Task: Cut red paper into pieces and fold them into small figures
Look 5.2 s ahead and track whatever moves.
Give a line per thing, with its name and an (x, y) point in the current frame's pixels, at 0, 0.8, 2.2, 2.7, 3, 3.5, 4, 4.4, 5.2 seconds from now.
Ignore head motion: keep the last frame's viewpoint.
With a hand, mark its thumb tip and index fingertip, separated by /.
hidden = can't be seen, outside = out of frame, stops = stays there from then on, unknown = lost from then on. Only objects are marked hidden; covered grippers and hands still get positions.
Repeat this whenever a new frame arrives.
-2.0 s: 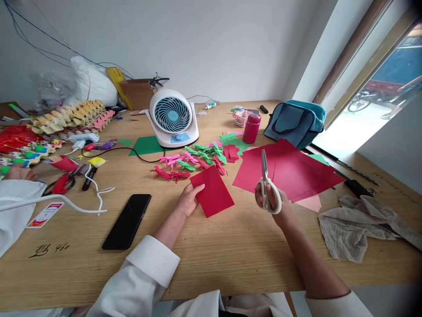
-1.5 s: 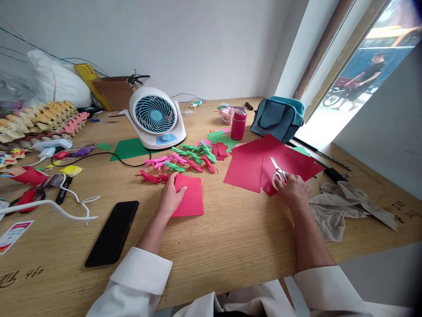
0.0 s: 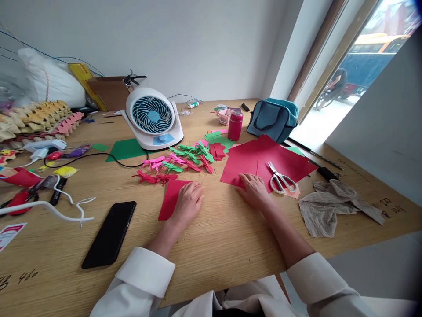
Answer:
red paper sheet: (241, 166) (223, 183) (229, 196) (227, 196) (228, 203) (240, 261) (239, 207) (215, 205) (221, 207)
left hand: (201, 195)/(206, 188) (209, 200)/(210, 185) (216, 209)/(206, 191) (216, 212)/(212, 192) (214, 201)/(213, 194) (206, 194)/(206, 192) (209, 195)/(212, 193) (191, 180)/(208, 181) (208, 197)/(212, 189)
right hand: (237, 187)/(238, 176) (229, 189)/(229, 183) (227, 197)/(227, 183) (226, 198)/(227, 184) (224, 220)/(223, 198) (260, 276)/(241, 260) (258, 211)/(247, 206) (231, 211)/(218, 206) (233, 216)/(225, 210)

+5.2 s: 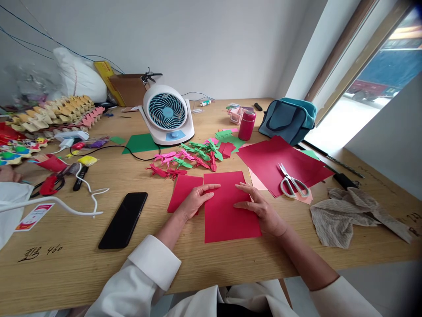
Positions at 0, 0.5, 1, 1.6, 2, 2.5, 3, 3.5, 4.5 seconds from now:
red paper sheet: (229, 204) (227, 201) (228, 202) (232, 189) (233, 189) (234, 195) (234, 196) stops
left hand: (216, 194)/(220, 186) (213, 190)/(215, 182) (216, 192)/(218, 183) (216, 190)/(220, 202) (214, 189)/(208, 202) (220, 193)/(206, 201) (220, 193)/(213, 200) (220, 192)/(214, 180) (219, 192)/(218, 194)
right hand: (240, 215)/(232, 209) (242, 206)/(236, 200) (240, 208)/(234, 204) (248, 193)/(242, 188) (247, 193)/(243, 190) (252, 188)/(248, 190) (249, 190)/(252, 193) (249, 189)/(253, 181) (251, 188)/(253, 194)

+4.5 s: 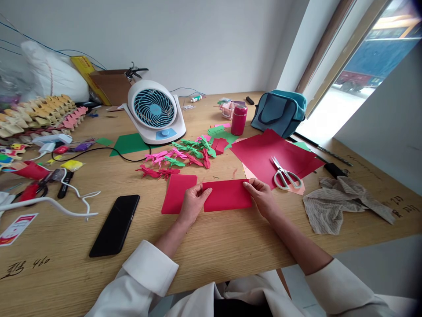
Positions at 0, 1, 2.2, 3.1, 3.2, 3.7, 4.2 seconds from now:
red paper sheet: (227, 195) (227, 195) (230, 199) (230, 210) (229, 212) (228, 220) (221, 199)
left hand: (212, 190)/(212, 191) (212, 190)/(207, 197) (216, 195)/(212, 196) (218, 202)/(217, 207) (220, 203)/(219, 208) (224, 206)/(221, 212) (213, 190)/(209, 198)
right hand: (244, 183)/(246, 189) (244, 184)/(247, 190) (244, 184)/(248, 190) (239, 191)/(244, 196) (238, 193)/(242, 197) (234, 198)/(237, 202) (247, 181)/(234, 184)

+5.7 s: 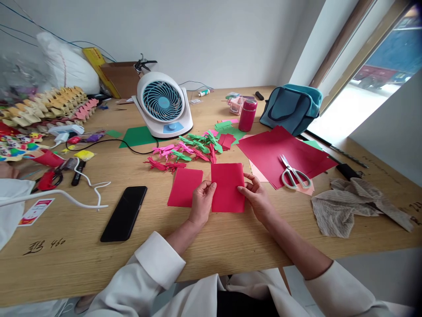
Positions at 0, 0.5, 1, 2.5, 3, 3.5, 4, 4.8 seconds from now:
red paper sheet: (228, 188) (229, 189) (229, 190) (231, 191) (235, 194) (236, 196) (237, 196) (232, 205)
left hand: (216, 184)/(215, 192) (221, 185)/(218, 190) (219, 186)/(215, 184) (220, 187)/(218, 182) (225, 191)/(222, 186) (226, 192)/(224, 186) (225, 191)/(223, 185) (223, 188)/(216, 197)
right hand: (239, 186)/(242, 175) (239, 188)/(242, 177) (242, 188)/(245, 176) (250, 182)/(253, 171) (247, 183)/(249, 172) (246, 184)/(248, 171) (255, 178)/(257, 166) (239, 192)/(240, 173)

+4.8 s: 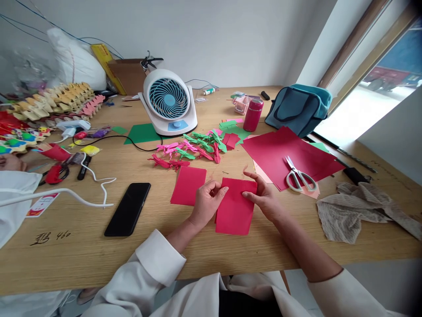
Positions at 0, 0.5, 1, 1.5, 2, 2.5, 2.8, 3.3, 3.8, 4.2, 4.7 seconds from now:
red paper sheet: (236, 205) (236, 208) (233, 204) (236, 208) (233, 205) (231, 200) (233, 193) (241, 183) (240, 180) (234, 174) (226, 180)
right hand: (244, 192)/(244, 173) (244, 189)/(245, 173) (257, 180)/(259, 169) (253, 183)/(255, 172) (246, 187)/(244, 177) (243, 189)/(237, 190) (243, 190)/(243, 193) (252, 181)/(249, 184) (244, 188)/(240, 185) (244, 190)/(247, 182) (243, 187)/(245, 180)

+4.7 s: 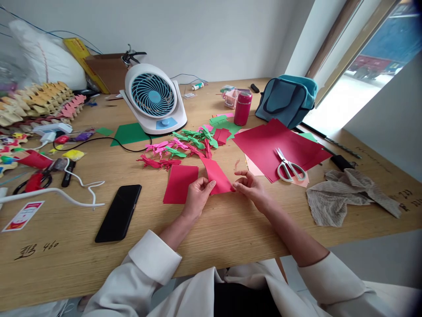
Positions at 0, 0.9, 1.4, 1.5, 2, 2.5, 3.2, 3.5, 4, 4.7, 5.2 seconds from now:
red paper sheet: (218, 176) (224, 171) (222, 167) (222, 167) (222, 168) (224, 170) (225, 170) (228, 173) (228, 174) (227, 192) (228, 192)
left hand: (216, 181)/(211, 189) (218, 182)/(211, 190) (216, 181)/(209, 190) (216, 181)/(209, 190) (217, 181)/(212, 188) (218, 183)/(212, 191) (218, 184)/(210, 193) (219, 186)/(212, 194) (219, 185)/(212, 193) (214, 197)/(211, 194) (225, 202)/(227, 187)
right hand: (234, 182)/(236, 175) (233, 186)/(234, 171) (239, 183)/(240, 169) (239, 183)/(240, 169) (239, 183)/(240, 170) (237, 185)/(238, 172) (241, 178)/(242, 167) (244, 176)/(244, 165) (244, 175)/(247, 163) (228, 198)/(221, 193) (228, 200)/(222, 185)

